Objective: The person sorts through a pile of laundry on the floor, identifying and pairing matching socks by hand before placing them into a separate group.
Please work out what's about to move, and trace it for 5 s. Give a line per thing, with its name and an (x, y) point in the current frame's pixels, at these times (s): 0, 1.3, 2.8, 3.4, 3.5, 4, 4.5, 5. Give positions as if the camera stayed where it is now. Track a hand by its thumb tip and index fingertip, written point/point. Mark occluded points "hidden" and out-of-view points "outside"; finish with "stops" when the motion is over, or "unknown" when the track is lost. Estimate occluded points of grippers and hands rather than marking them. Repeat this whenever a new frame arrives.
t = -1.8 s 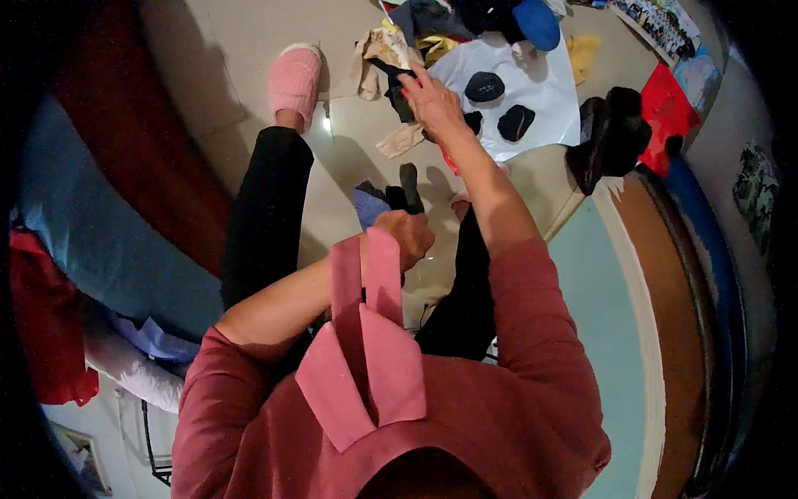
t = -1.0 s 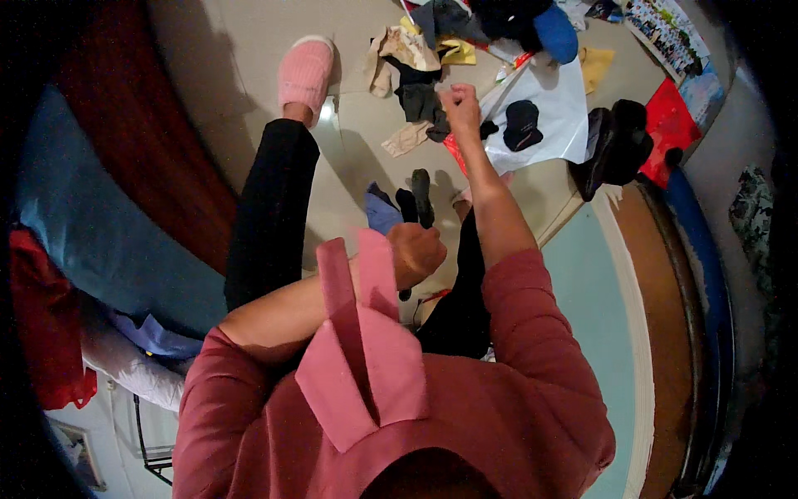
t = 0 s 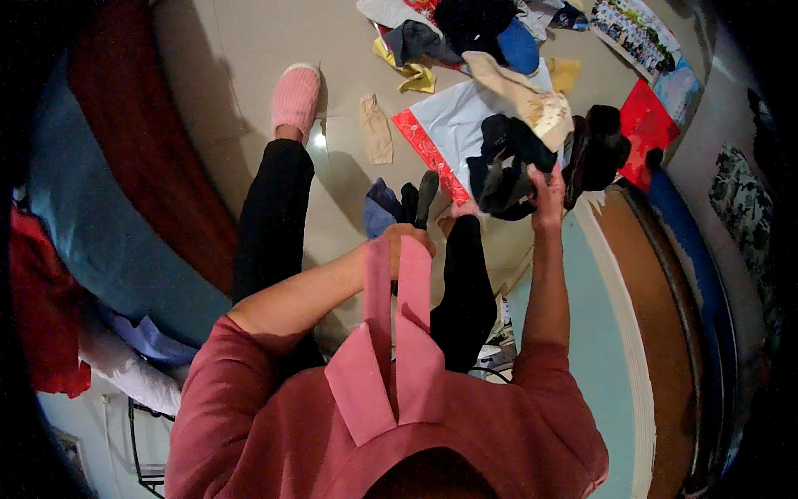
bunch of dark socks: (419, 202) (394, 200) (406, 173) (403, 181) (401, 182) (399, 172) (417, 174) (487, 277)
blue sock: (380, 207) (360, 211) (376, 188) (371, 196) (368, 194) (376, 190) (382, 186) hidden
red horse decoration packet: hidden outside outside outside outside outside (566, 44) (544, 170)
olive and black socks: (505, 162) (501, 128) (501, 128) (501, 128) hidden hidden hidden hidden
beige sheer sock: (375, 128) outside hidden hidden hidden hidden hidden hidden
heap of black and colored clothes: (471, 25) (471, 25) (516, 52) (495, 124) stops
left hand: (426, 260)/(415, 259) (400, 258)/(398, 255) (412, 243)/(414, 239) (399, 249)/(404, 245) (399, 247)/(404, 243) (419, 238)/(419, 235) (423, 235)/(431, 231) (488, 273)/(505, 237)
right hand: (530, 166)/(539, 151) (413, 58)/(418, 34) (526, 68)/(538, 56) (464, 16)/outside outside (451, 32)/(452, 21) (631, 148)/(637, 123) (558, 325)/(557, 305)

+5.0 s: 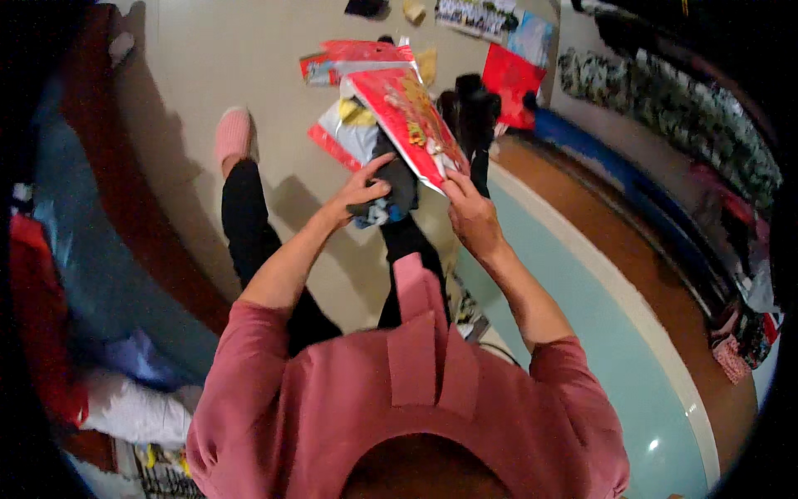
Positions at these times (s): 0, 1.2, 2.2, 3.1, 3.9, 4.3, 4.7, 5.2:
bunch of dark socks: (393, 193) (347, 223) (327, 254) (302, 273) (317, 238) (323, 234) (367, 223) (401, 210)
red horse decoration packet: (401, 112) (470, 190) (392, 188) (541, 142) (533, 172) (525, 198) stops
left hand: (390, 185)/(397, 166) (368, 201)/(363, 181) (326, 246)/(323, 223) (301, 270)/(297, 250) (302, 235)/(303, 220) (311, 237)/(313, 216) (354, 248)/(358, 207) (362, 233)/(364, 213)
right hand: (458, 205)/(446, 187) (460, 194)/(458, 174) (384, 163)/(376, 160) (506, 122)/(498, 120) (457, 178)/(449, 171) (410, 162)/(404, 145) (395, 194)/(373, 175) (439, 185)/(440, 160)

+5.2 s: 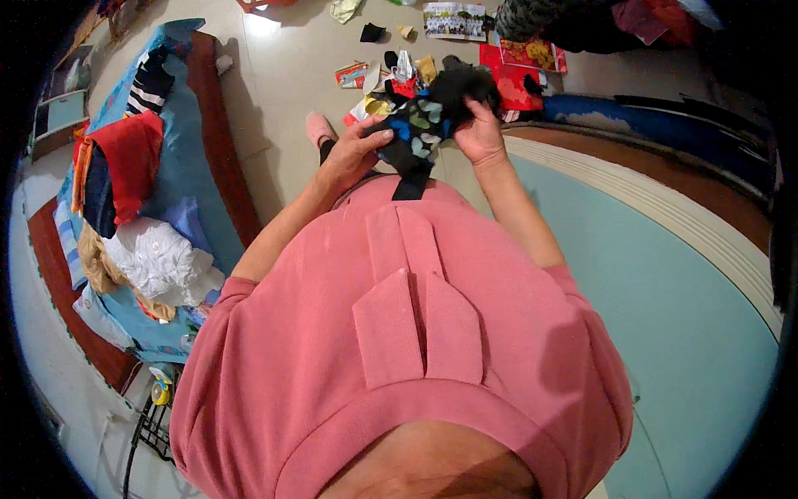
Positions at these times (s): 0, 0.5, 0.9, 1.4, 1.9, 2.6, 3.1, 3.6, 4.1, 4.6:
bunch of dark socks: (430, 119) (484, 131) (486, 145) (537, 123) (443, 144) (460, 130) (468, 139) (434, 153) (472, 107) (446, 131)
blue sock: hidden (403, 143) (396, 144) (387, 145) (409, 130) (432, 101) (440, 111) (404, 137) (347, 137) (393, 122)
left hand: (389, 135)/(393, 121) (393, 143)/(399, 117) (405, 163)/(426, 145) (352, 134)/(365, 111) (390, 158)/(398, 146) (374, 149)/(374, 144) (382, 163)/(390, 154) (400, 131)/(398, 113) (339, 138)/(338, 131) (390, 112)/(409, 106)
right hand: (466, 94)/(462, 73) (536, 103)/(526, 105) (549, 116)/(543, 119) (567, 119)/(550, 116) (449, 101)/(426, 103) (469, 90)/(472, 79) (476, 101)/(481, 87) (416, 152)/(415, 131) (481, 115)/(480, 94) (464, 148)/(452, 123)

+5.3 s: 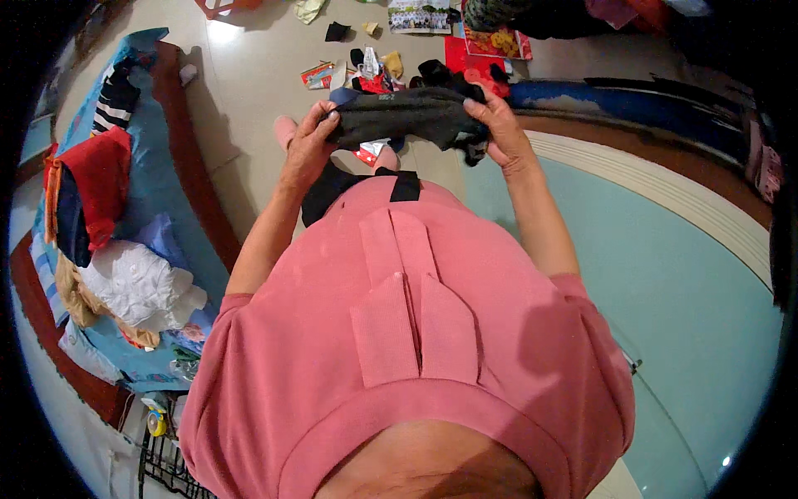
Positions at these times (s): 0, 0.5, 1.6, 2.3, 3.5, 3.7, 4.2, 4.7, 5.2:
bunch of dark socks: (405, 119) (321, 130) (371, 126) (340, 106) (359, 145) (357, 132) (334, 84) (320, 102) (336, 46)
blue sock: (343, 97) hidden (361, 140) hidden hidden (341, 98) (325, 65) (311, 96) (327, 43)
black and charcoal socks: (337, 32) (337, 32) (337, 32) (337, 32) (337, 32) (337, 32) (337, 32) (345, 39) (358, 11)
left hand: (336, 116)/(337, 112) (297, 125)/(298, 106) (374, 103)/(389, 103) (321, 85)/(333, 77) (349, 133)/(341, 132) (349, 112)/(347, 91) (334, 83)/(338, 91) (319, 106)/(317, 107) (327, 58)/(329, 51)
right hand: (465, 103)/(459, 86) (518, 91)/(518, 92) (499, 90)/(490, 72) (516, 113)/(515, 104) (448, 151)/(445, 144) (419, 144)/(417, 138) (389, 123)/(392, 117) (354, 39)/(363, 40) (374, 19)/(374, 17)

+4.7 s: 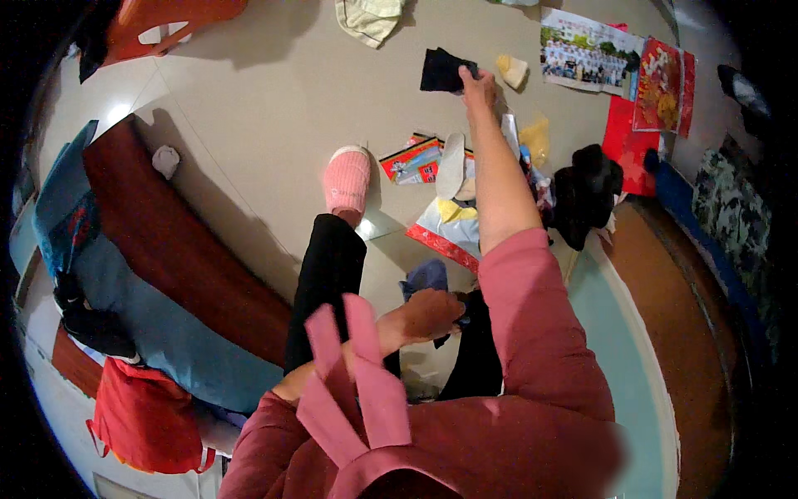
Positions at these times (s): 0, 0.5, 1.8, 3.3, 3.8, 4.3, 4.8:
bunch of dark socks: (449, 306) (489, 221) (469, 266) (499, 296) (479, 263) (453, 271) (447, 267)
blue sock: (426, 278) (462, 193) hidden hidden hidden hidden hidden
black and charcoal socks: (446, 71) (527, 86) (553, 296) (533, 286) (549, 278) (543, 301) (563, 284)
left hand: (453, 332)/(447, 319) (475, 262)/(477, 243) (468, 244)/(473, 232) (514, 288)/(525, 263) (485, 278)/(479, 273) (439, 240)/(448, 231) (424, 234)/(440, 220)
right hand: (463, 73)/(478, 72) (556, 115)/(548, 94) (601, 314)/(610, 298) (552, 258)/(531, 239) (605, 238)/(613, 234) (597, 294)/(593, 264) (648, 276)/(641, 247)

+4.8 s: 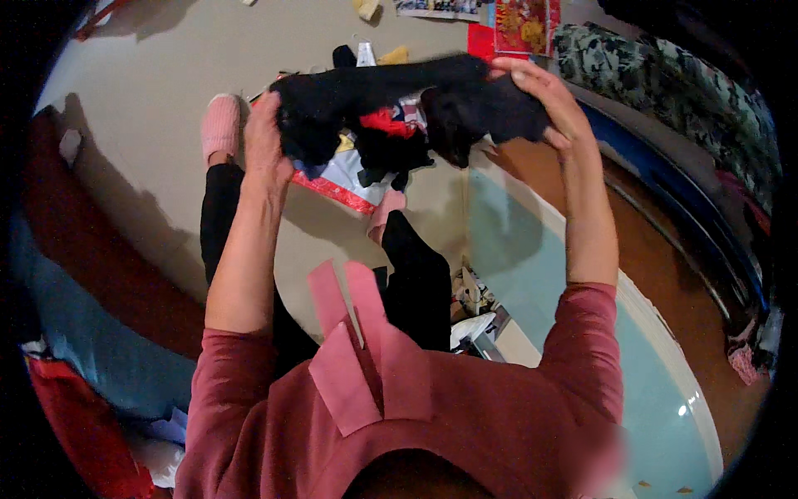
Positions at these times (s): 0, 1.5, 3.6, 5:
bunch of dark socks: (308, 128) (390, 127) (301, 104) (299, 123)
black and charcoal socks: (418, 87) (395, 108) (279, 97) hidden
black rolled socks: (343, 56) (343, 56) (350, 60) (433, 170)
left hand: (282, 93)/(296, 82) (407, 175)/(408, 158) (307, 101)/(300, 98) (260, 105)/(265, 106)
right hand: (514, 78)/(499, 66) (435, 121)/(420, 116) (344, 73)/(351, 50) (483, 145)/(472, 152)

